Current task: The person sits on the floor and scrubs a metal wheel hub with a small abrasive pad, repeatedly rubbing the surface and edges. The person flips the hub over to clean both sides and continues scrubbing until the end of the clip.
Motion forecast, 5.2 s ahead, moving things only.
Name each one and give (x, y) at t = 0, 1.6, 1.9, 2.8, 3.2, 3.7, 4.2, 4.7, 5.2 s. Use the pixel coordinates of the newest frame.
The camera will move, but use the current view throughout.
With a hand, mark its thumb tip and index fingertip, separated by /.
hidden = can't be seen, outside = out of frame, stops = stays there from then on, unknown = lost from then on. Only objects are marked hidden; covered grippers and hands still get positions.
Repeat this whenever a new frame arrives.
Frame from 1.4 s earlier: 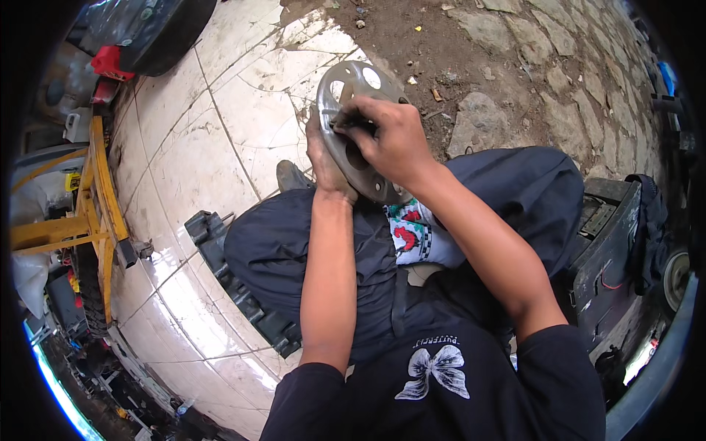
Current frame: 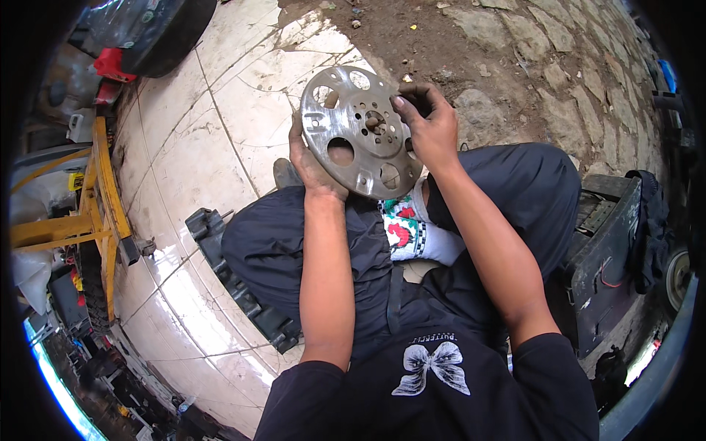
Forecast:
round perforated metal wheel hub: (364, 130) (353, 131) (360, 123) (373, 124) (382, 123) stops
small dark abrasive pad: (410, 103) (385, 104) (391, 102) (379, 126) (362, 136) (351, 119) (359, 134) (357, 134) (356, 127)
left hand: (294, 114)/(334, 90) (287, 119)/(306, 106) (298, 118)/(305, 119) (317, 117)/(307, 105) (323, 110)/(314, 94) (323, 107)/(314, 91) stops
right hand: (398, 101)/(403, 94) (370, 108)/(380, 96) (376, 104)/(384, 95) (377, 128)/(375, 118) (359, 138)/(359, 130) (353, 128)/(353, 120) (357, 133)/(356, 126) (354, 135)/(354, 129) (353, 127)/(354, 122)

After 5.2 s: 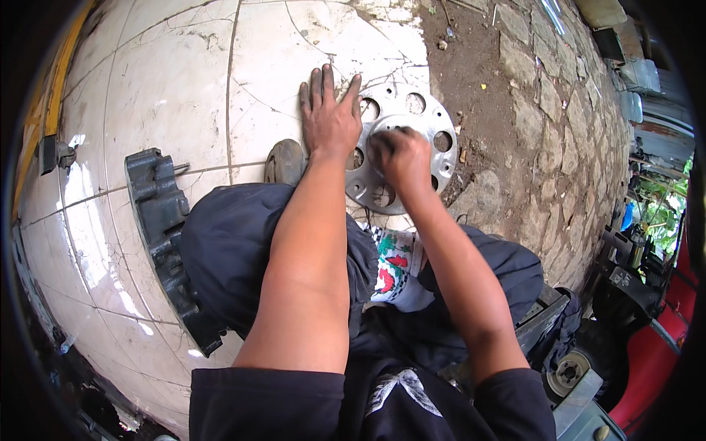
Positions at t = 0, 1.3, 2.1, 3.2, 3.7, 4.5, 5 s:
round perforated metal wheel hub: (398, 148) (396, 143) (403, 150) (386, 136) (384, 143) (389, 143) (387, 138)
small dark abrasive pad: (377, 142) (381, 173) (406, 135) hidden hidden hidden hidden
left hand: (356, 98)/(357, 75) (353, 96)/(350, 87) (396, 145)/(382, 117) (376, 109)/(356, 97) (401, 87)/(396, 54) (390, 115)/(387, 80) unknown
right hand: (376, 141)/(378, 135) (380, 175)/(386, 170) (426, 135)/(404, 126) (447, 118)/(460, 116) (419, 125)/(435, 107) (424, 122)/(439, 107) (423, 120)/(439, 104)

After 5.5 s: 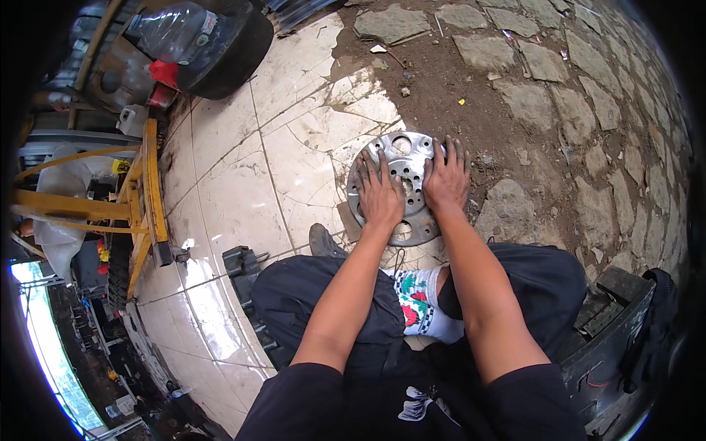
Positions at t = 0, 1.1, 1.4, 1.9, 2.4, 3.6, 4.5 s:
left hand: (398, 177)/(378, 151) (429, 135)/(407, 111) (439, 164)/(426, 135) (439, 158)/(424, 132) (431, 180)/(420, 150) (432, 167)/(416, 138) (434, 165)/(420, 137)
right hand: (429, 160)/(438, 138) (434, 155)/(443, 135) (450, 151)/(460, 135) (450, 149)/(459, 133) (443, 151)/(452, 136) (443, 156)/(451, 138) (462, 159)/(464, 138)

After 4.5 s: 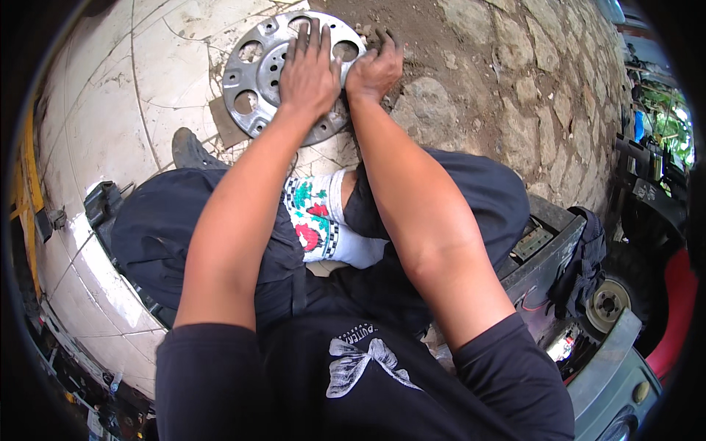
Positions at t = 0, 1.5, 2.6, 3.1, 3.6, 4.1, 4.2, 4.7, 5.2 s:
round perforated metal wheel hub: (293, 77) (299, 72) (294, 62) (292, 66) (290, 67) (278, 62) stops
small dark abrasive pad: hidden hidden hidden (295, 63) (298, 49) (284, 33) (286, 31) (299, 14) (309, 16)
left hand: (337, 57)/(325, 23) (332, 76)/(316, 42) (314, 41)/(288, 13) (281, 40)/(276, 30) (258, 59)/(249, 44) (279, 31)/(279, 31) (277, 31)/(276, 30) (297, 32)/(294, 19) (273, 25)/(268, 15)
right hand: (375, 52)/(381, 31) (362, 51)/(369, 32) (344, 46)/(352, 28) (322, 44)/(332, 27) (295, 53)/(303, 40) (289, 33)/(300, 19) (291, 30)/(308, 14) (304, 14)/(309, 7) (308, 17)/(312, 13)

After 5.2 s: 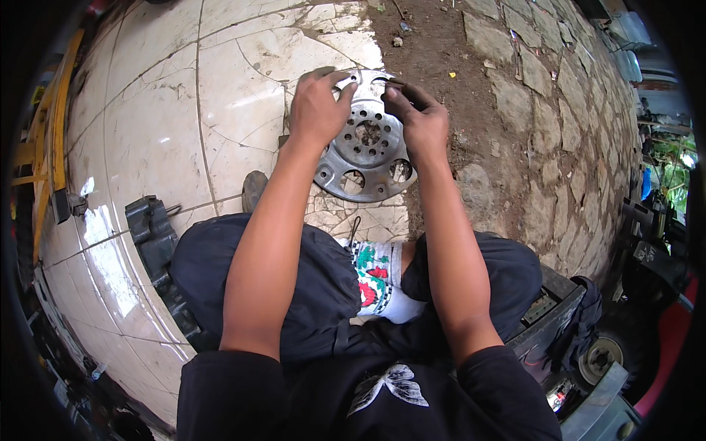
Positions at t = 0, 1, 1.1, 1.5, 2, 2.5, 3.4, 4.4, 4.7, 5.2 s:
small dark abrasive pad: (393, 93) (352, 168) (353, 170) (353, 152) (350, 152) (360, 157) (341, 137) (347, 113) (343, 108) (336, 114)
left hand: (355, 89)/(349, 75) (339, 98)/(339, 81) (338, 98)/(338, 81) (337, 95)/(339, 76) (333, 95)/(336, 77) (332, 95)/(337, 78) (323, 89)/(323, 72) (326, 91)/(327, 79) (323, 88)/(325, 75) (323, 88)/(327, 81)
right hand: (390, 91)/(390, 85) (356, 161)/(351, 152) (358, 167)/(354, 159) (361, 157)/(352, 147) (356, 154)/(352, 146) (362, 162)/(360, 153) (346, 142)/(343, 135) (347, 114)/(348, 109) (346, 107)/(344, 104) (344, 118)/(340, 120)

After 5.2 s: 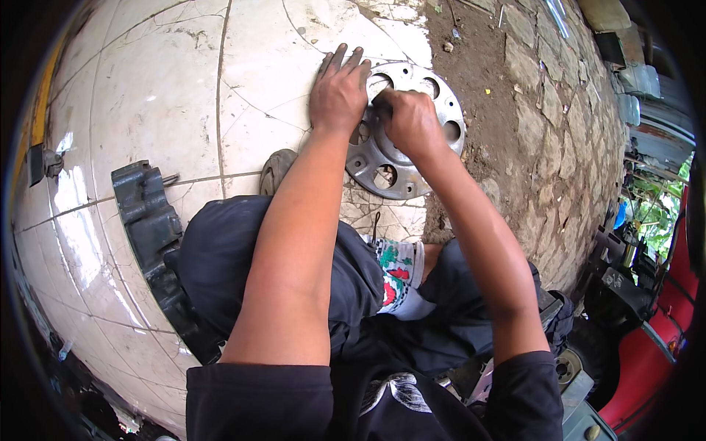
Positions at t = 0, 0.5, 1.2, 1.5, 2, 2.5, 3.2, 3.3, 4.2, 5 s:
round perforated metal wheel hub: (400, 129) (401, 133) (400, 129) (394, 122) (374, 120) (379, 126) stops
small dark abrasive pad: (381, 105) (380, 151) (426, 166) (467, 190) (434, 160) (430, 159) (435, 153) (432, 157) (437, 144) (429, 147)
left hand: (365, 73)/(368, 66) (361, 76)/(368, 69) (419, 132)/(419, 90) (390, 112)/(408, 83) (383, 104)/(380, 74) (402, 125)/(399, 88) unknown
right hand: (385, 110)/(380, 111) (380, 156)/(382, 155) (419, 167)/(428, 157) (456, 185)/(469, 177) (428, 158)/(436, 151) (429, 153)/(431, 149) (436, 151)/(436, 150) (433, 157)/(433, 155) (435, 147)/(437, 142) (426, 146)/(431, 144)

